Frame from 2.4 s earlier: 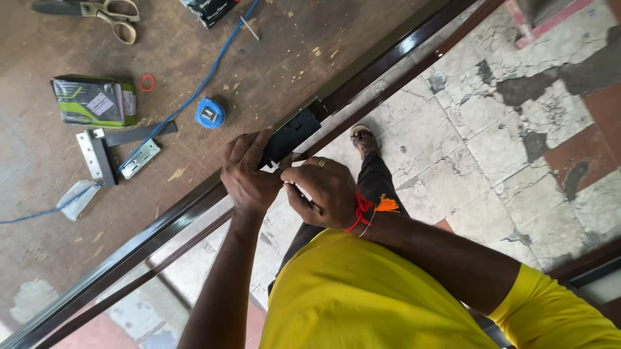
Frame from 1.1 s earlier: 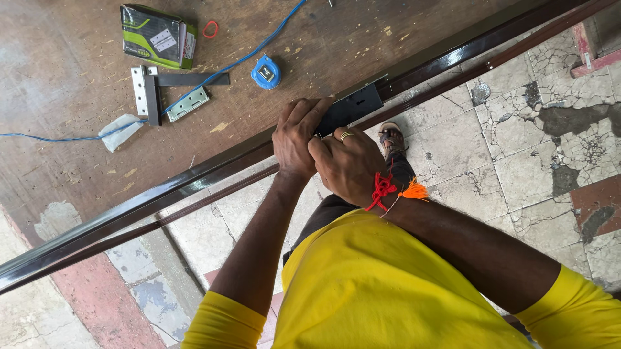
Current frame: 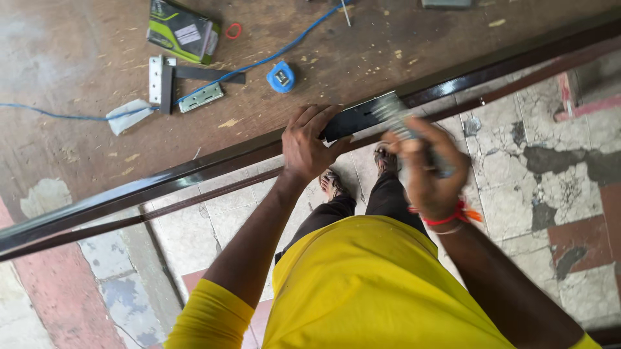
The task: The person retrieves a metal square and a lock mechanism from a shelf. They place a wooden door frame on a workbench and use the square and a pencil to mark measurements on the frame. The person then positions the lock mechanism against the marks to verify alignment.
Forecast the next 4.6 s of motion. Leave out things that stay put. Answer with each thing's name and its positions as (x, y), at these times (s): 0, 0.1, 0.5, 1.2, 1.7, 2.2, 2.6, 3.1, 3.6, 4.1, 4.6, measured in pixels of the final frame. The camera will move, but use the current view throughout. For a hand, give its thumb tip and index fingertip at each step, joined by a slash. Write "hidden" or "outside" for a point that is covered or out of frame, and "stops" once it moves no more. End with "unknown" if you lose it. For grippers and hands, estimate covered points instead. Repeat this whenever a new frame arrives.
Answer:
black mortise lock with metal faceplate: (356, 118) (356, 124) (369, 165) outside (378, 5) stops
metal try square: (192, 74) (192, 74) (192, 74) (192, 74) (192, 74) (175, 86) (132, 73) (272, 143) (288, 125) (288, 121) (285, 121)
serrated metal marking blade: (412, 134) (441, 119) (396, 146) outside (433, 53) (427, 71) (426, 70) (428, 68) (430, 68) (424, 79) (362, 134)
left hand: (349, 142)/(338, 107) (352, 147)/(345, 115) (366, 186)/(360, 151) (326, 187)/(308, 169) (246, 142)/(232, 130) (161, 102)/(142, 103) (112, 91)/(113, 83) (286, 168)/(283, 151) (301, 170)/(297, 145) (294, 168)/(297, 145) (292, 167)/(293, 144)
right hand: (409, 141)/(408, 120) (435, 132)/(437, 110) (384, 150)/(392, 148) outside (413, 60)/(414, 64) (408, 97)/(411, 81) (407, 93)/(409, 79) (411, 90)/(412, 77) (411, 90)/(413, 78) (404, 89)/(409, 89) (350, 132)/(359, 131)

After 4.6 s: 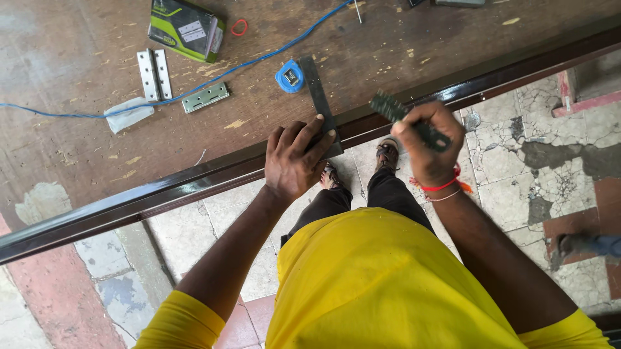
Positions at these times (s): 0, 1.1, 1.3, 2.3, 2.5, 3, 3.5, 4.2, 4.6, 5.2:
metal try square: (323, 109) (315, 110) (313, 108) (309, 109) (309, 111) (311, 106) (312, 103) (327, 104) (410, 74) (423, 66)
serrated metal marking blade: (410, 122) (360, 142) (358, 144) (343, 142) (369, 144) (359, 156) (356, 162) (451, 111) (469, 93) (463, 98)
left hand: (326, 155)/(332, 132) (324, 153)/(333, 134) (326, 153)/(333, 135) (327, 152)/(334, 133) (325, 154)/(334, 134) (326, 151)/(333, 133) (327, 152)/(334, 134) (324, 150)/(337, 135) (384, 128)/(398, 111) (387, 127)/(399, 108)
right hand: (399, 120)/(406, 119) (352, 135)/(348, 110) (351, 137)/(346, 116) (348, 144)/(340, 123) (361, 136)/(356, 119) (353, 146)/(346, 126) (352, 147)/(344, 126) (440, 100)/(437, 84) (461, 85)/(454, 71) (453, 91)/(446, 75)

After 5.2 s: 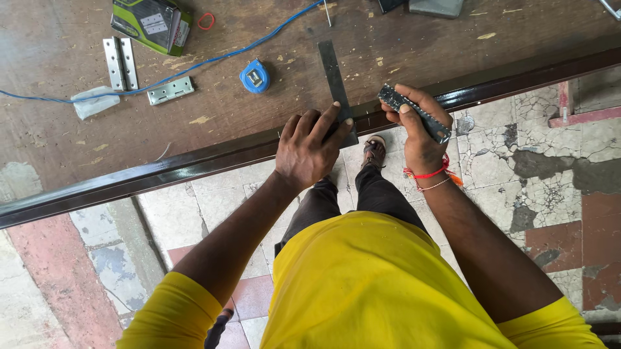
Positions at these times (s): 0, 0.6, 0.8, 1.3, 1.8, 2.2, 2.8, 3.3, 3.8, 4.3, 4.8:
serrated metal marking blade: (414, 113) (414, 113) (416, 112) (383, 129) (401, 98) (388, 119) (381, 125) (374, 130) (366, 133) (381, 142) (375, 143)
right hand: (404, 106)/(398, 88) (405, 105)/(398, 88) (404, 104)/(398, 86) (379, 121)/(374, 101) (394, 86)/(394, 67) (378, 111)/(375, 92) (374, 116)/(371, 96) (366, 120)/(363, 101) (364, 120)/(358, 102) (375, 131)/(371, 110) (372, 133)/(367, 112)

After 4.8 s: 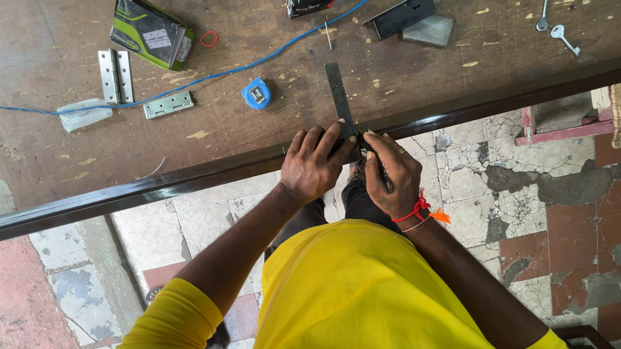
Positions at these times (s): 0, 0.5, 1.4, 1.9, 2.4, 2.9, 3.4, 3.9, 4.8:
black mortise lock with metal faceplate: (403, 16) (403, 16) (371, 35) (340, 69) (239, 227) (244, 226) (259, 200) (270, 188) (284, 168)
metal try square: (342, 108) (345, 111) (180, 87) (173, 125) stops
serrated metal marking blade: (376, 163) (377, 169) (402, 12) (375, 33) (290, 169) (294, 162) (324, 144) (329, 138) (342, 122)
left hand: (342, 157)/(352, 138) (339, 156)/(352, 138) (144, 89)/(107, 83) (293, 203)/(259, 198) (317, 176)/(242, 199) (311, 169)/(239, 197) (320, 164)/(247, 187) (259, 167)/(245, 147) (266, 157)/(252, 145)
right hand: (374, 153)/(370, 134) (376, 157)/(372, 139) (383, 32)/(396, 10) (357, 55)/(363, 36) (282, 183)/(280, 173) (292, 181)/(288, 165) (311, 162)/(311, 150) (317, 155)/(313, 145) (331, 139)/(324, 130)

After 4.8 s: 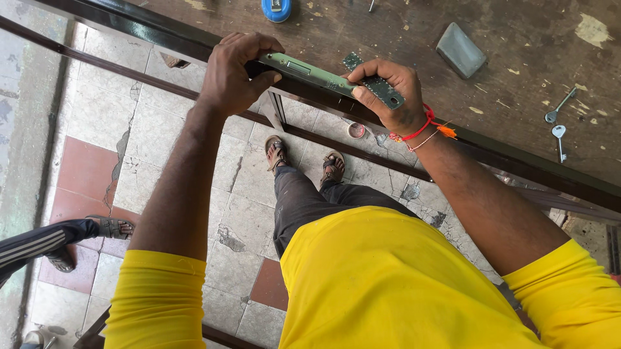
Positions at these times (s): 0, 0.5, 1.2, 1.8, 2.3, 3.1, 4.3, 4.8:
black mortise lock with metal faceplate: (307, 78) (309, 75) (302, 80) (299, 70) (298, 74) (304, 91) (308, 84) (309, 83)
serrated metal marking blade: (374, 81) (374, 79) (362, 80) (362, 75) (359, 79) (365, 92) (372, 95) (374, 86)
left hand: (280, 75)/(278, 51) (219, 48)/(189, 16) (303, 58)/(260, 94) (298, 57)/(259, 87) (298, 61)/(261, 87) (302, 73)/(268, 88) (308, 69)/(270, 83) (299, 66)/(257, 99)
right hand: (355, 90)/(353, 80) (357, 87)/(353, 77) (347, 88)/(342, 77) (346, 82)/(342, 71) (344, 87)/(340, 77) (348, 98)/(344, 89) (354, 105)/(351, 88) (361, 99)/(357, 81)

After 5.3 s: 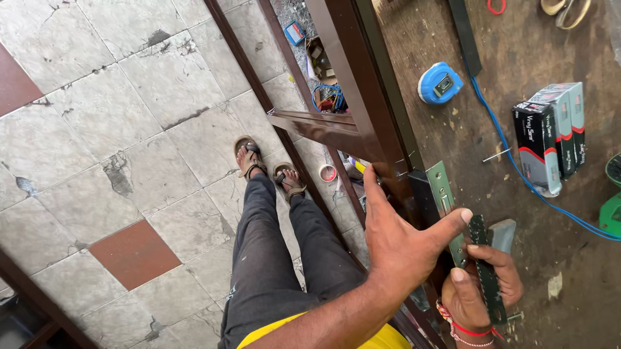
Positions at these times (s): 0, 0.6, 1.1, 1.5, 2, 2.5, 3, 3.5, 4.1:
black mortise lock with metal faceplate: (441, 215) (383, 210) (390, 215) (390, 213) (386, 213) (390, 210) (411, 216) (410, 214) (407, 211)
serrated metal marking blade: (487, 270) (473, 260) (468, 260) (469, 260) (462, 261) (458, 267) (458, 205) (444, 189) (438, 187)
left hand: (463, 214)/(364, 168) (403, 208)/(359, 170) (409, 210)/(371, 187) (409, 208)/(370, 191) (407, 207)/(363, 190) (412, 205)/(367, 185) (430, 203)/(384, 178) (431, 202)/(378, 174) (427, 201)/(376, 175)
right hand: (454, 270)/(469, 256) (473, 270)/(467, 237) (463, 251)/(450, 229) (450, 246)/(449, 225) (443, 246)/(446, 227) (440, 246)/(444, 229) (446, 197)/(434, 180) (433, 181)/(426, 159) (427, 178)/(421, 156)

